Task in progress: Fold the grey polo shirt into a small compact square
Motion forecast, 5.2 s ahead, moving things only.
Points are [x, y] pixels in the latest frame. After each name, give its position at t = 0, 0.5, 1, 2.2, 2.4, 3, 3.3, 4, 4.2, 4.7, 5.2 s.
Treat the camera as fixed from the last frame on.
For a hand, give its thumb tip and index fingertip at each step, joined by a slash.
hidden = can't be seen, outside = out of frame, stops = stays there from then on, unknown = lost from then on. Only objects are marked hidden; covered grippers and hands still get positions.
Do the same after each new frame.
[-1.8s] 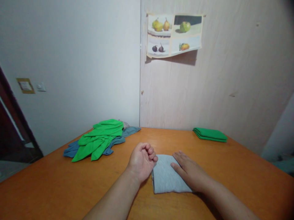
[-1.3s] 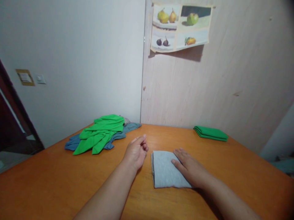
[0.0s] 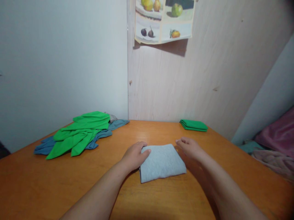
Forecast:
folded grey polo shirt: [161, 163] [158, 167] [167, 166] [171, 164] [172, 163] stops
left hand: [151, 152]/[150, 148] [146, 158]/[143, 151] [166, 191]/[164, 179] [154, 171]/[157, 171] [147, 158]/[148, 158] [147, 153]/[148, 154] [149, 153]/[151, 151] [153, 154]/[156, 151] stops
right hand: [176, 141]/[180, 148] [170, 158]/[176, 164] [167, 151]/[164, 146] [167, 155]/[163, 147] [163, 155]/[163, 147] [162, 187]/[155, 152] [161, 161]/[158, 149] [160, 164]/[155, 151] [159, 164]/[154, 151] [161, 176]/[154, 154] [159, 163]/[157, 148]

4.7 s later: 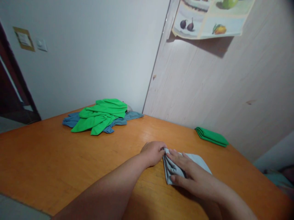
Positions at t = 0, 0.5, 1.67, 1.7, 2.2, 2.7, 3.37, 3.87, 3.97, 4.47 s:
folded grey polo shirt: [186, 168] [186, 168] [190, 170] [190, 170] [183, 165] [181, 165] [180, 164] [182, 165] [179, 164] [178, 162]
left hand: [164, 152]/[167, 151] [164, 153]/[168, 152] [179, 159]/[178, 154] [183, 165]/[181, 157] [167, 172]/[174, 168] [183, 155]/[180, 154] [188, 166]/[177, 148] [188, 170]/[178, 149] [189, 171]/[179, 149] [189, 170]/[176, 147]
right hand: [173, 178]/[167, 154] [172, 165]/[171, 149] [194, 144]/[189, 143] [196, 144]/[191, 144] [193, 148]/[191, 150] [196, 146]/[195, 153] [197, 147]/[194, 152] unknown

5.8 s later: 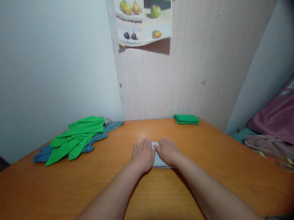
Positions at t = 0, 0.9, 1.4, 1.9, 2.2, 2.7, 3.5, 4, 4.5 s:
left hand: [154, 149]/[151, 142] [152, 147]/[151, 142] [142, 139]/[145, 141] [141, 141]/[141, 145] [142, 142]/[143, 145] [151, 142]/[153, 141] [162, 152]/[155, 141] [166, 157]/[155, 141] [166, 158]/[154, 141]
right hand: [155, 145]/[159, 142] [157, 145]/[159, 142] [148, 156]/[150, 144] [151, 160]/[151, 146] [151, 160]/[152, 146] [156, 148]/[156, 142] [171, 136]/[175, 143] [170, 137]/[175, 144] [174, 142]/[179, 148]

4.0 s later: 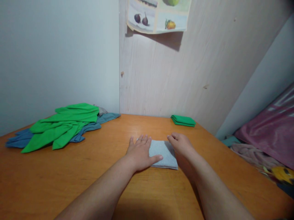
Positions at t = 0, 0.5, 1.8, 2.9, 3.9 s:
left hand: [163, 157]/[151, 139] [162, 157]/[151, 139] [163, 156]/[151, 138] [158, 148]/[152, 139] [154, 148]/[151, 139]
right hand: [168, 137]/[172, 144] [171, 142]/[175, 149] [174, 160]/[180, 166] [165, 149]/[166, 141] [157, 147]/[160, 141]

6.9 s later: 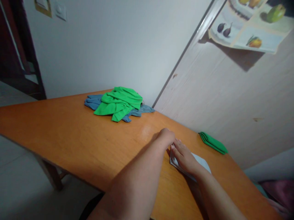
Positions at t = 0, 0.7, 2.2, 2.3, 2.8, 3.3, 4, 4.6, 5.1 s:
left hand: [173, 136]/[171, 138] [173, 134]/[171, 137] [188, 158]/[184, 147] [190, 160]/[184, 147] [192, 162]/[183, 147] [192, 162]/[187, 149] [196, 163]/[190, 152] [182, 161]/[183, 163] [182, 163]/[184, 165]

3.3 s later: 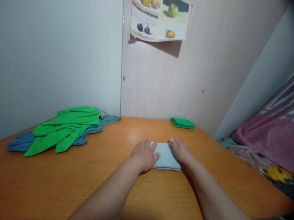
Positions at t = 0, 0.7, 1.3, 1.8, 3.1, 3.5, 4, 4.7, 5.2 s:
folded grey polo shirt: [162, 156] [161, 155] [158, 155] [158, 155] [156, 141] [158, 149] [160, 151] [161, 152] [164, 150]
left hand: [160, 154]/[156, 143] [161, 154]/[157, 145] [150, 158]/[152, 160] [149, 161]/[152, 162] unknown
right hand: [171, 140]/[168, 139] [173, 138]/[170, 140] [164, 161]/[165, 160] [171, 168]/[166, 165] [166, 145]/[165, 129] [170, 140]/[165, 141] [169, 141]/[167, 141] [170, 146]/[165, 137] [174, 138]/[169, 138]

